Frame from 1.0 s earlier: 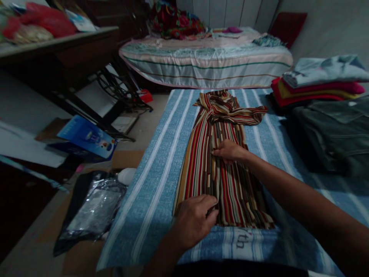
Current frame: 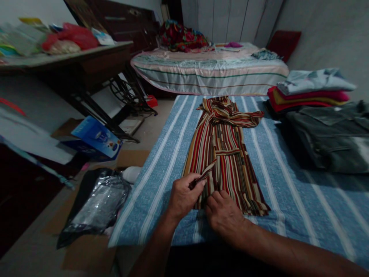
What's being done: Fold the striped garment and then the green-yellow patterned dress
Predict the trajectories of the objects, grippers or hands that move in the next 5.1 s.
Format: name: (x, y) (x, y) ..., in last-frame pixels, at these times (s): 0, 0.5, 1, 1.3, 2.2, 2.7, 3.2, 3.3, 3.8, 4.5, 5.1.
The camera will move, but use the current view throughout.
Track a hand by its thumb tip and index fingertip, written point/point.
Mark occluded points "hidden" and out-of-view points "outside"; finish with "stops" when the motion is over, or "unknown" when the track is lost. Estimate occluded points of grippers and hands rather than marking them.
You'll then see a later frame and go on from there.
left hand: (203, 181)/(204, 182) (207, 184)/(209, 185) (211, 192)/(212, 193) (194, 199)/(195, 197) (184, 199)/(180, 202) (175, 201)/(180, 204) (173, 210)/(175, 217) (173, 211)/(175, 219) (173, 216)/(172, 225) (174, 216)/(174, 225) (180, 213)/(177, 221)
right hand: (207, 210)/(208, 213) (206, 208)/(206, 212) (207, 219)/(205, 223) (219, 230)/(209, 228) (220, 209)/(215, 207) (220, 211)/(214, 207) (190, 210)/(188, 205) (190, 211)/(189, 205) (186, 208)/(185, 204) (187, 208)/(186, 205) (193, 209)/(189, 209)

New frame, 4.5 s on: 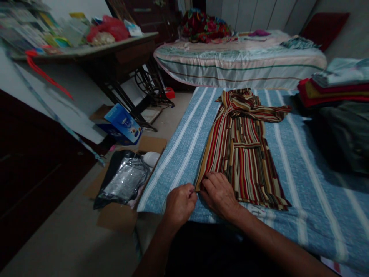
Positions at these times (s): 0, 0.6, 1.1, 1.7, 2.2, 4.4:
left hand: (191, 193)/(191, 201) (196, 192)/(194, 198) (196, 190)/(195, 195) (193, 188)/(195, 192) (192, 189)/(194, 193) (191, 172)/(193, 175)
right hand: (203, 188)/(202, 186) (209, 189)/(206, 189) (241, 195)/(235, 190) (240, 190)/(236, 192) (239, 197)/(232, 186) (233, 151)/(230, 155)

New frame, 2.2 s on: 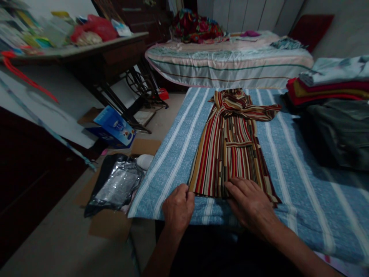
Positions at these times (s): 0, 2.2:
left hand: (186, 192)/(188, 196) (183, 175)/(186, 178)
right hand: (232, 197)/(225, 187) (227, 152)/(223, 155)

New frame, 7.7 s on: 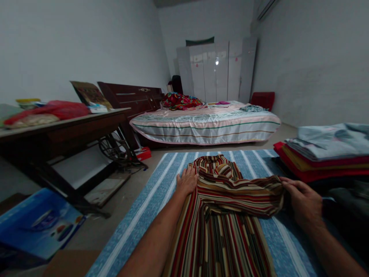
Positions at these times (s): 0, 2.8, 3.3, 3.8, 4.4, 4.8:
red, tan and brown striped garment: (220, 229) (233, 231) (231, 231) (231, 232) (228, 232) (226, 232)
right hand: (283, 182)/(283, 183) (198, 172)/(201, 171) unknown

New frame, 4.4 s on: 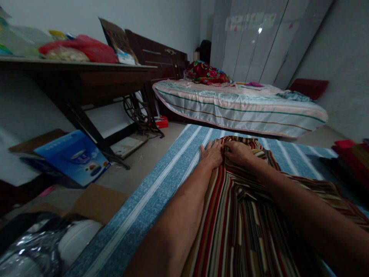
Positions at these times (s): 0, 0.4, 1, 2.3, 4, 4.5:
red, tan and brown striped garment: (248, 214) (248, 214) (242, 209) (241, 206) (248, 214) (244, 214)
left hand: (223, 151)/(224, 143) (219, 148)/(218, 144) (223, 150)/(224, 150) (224, 150)/(227, 143) (235, 149)/(229, 146) (238, 151)/(228, 145)
right hand: (227, 152)/(224, 148) (240, 153)/(238, 147) (317, 195)/(311, 188) (320, 194)/(321, 191) outside unknown

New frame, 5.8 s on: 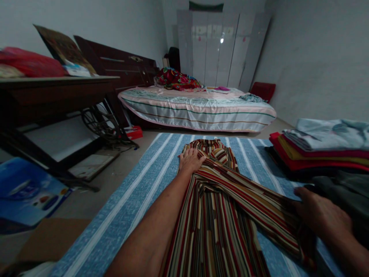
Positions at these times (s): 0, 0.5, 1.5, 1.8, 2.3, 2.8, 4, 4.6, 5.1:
left hand: (205, 156)/(197, 150) (205, 156)/(197, 150) (218, 164)/(207, 154) (218, 161)/(209, 152) (206, 195)/(206, 191) (205, 187)/(205, 189) (206, 203)/(198, 199) (202, 197)/(198, 199) (200, 197)/(199, 200)
right hand: (297, 200)/(294, 195) (262, 208)/(263, 213) (295, 201)/(290, 201) (265, 199)/(264, 203) (227, 204)/(224, 207) (213, 187)/(212, 188) (211, 186)/(207, 190) (210, 193)/(201, 185) (209, 188)/(204, 191)

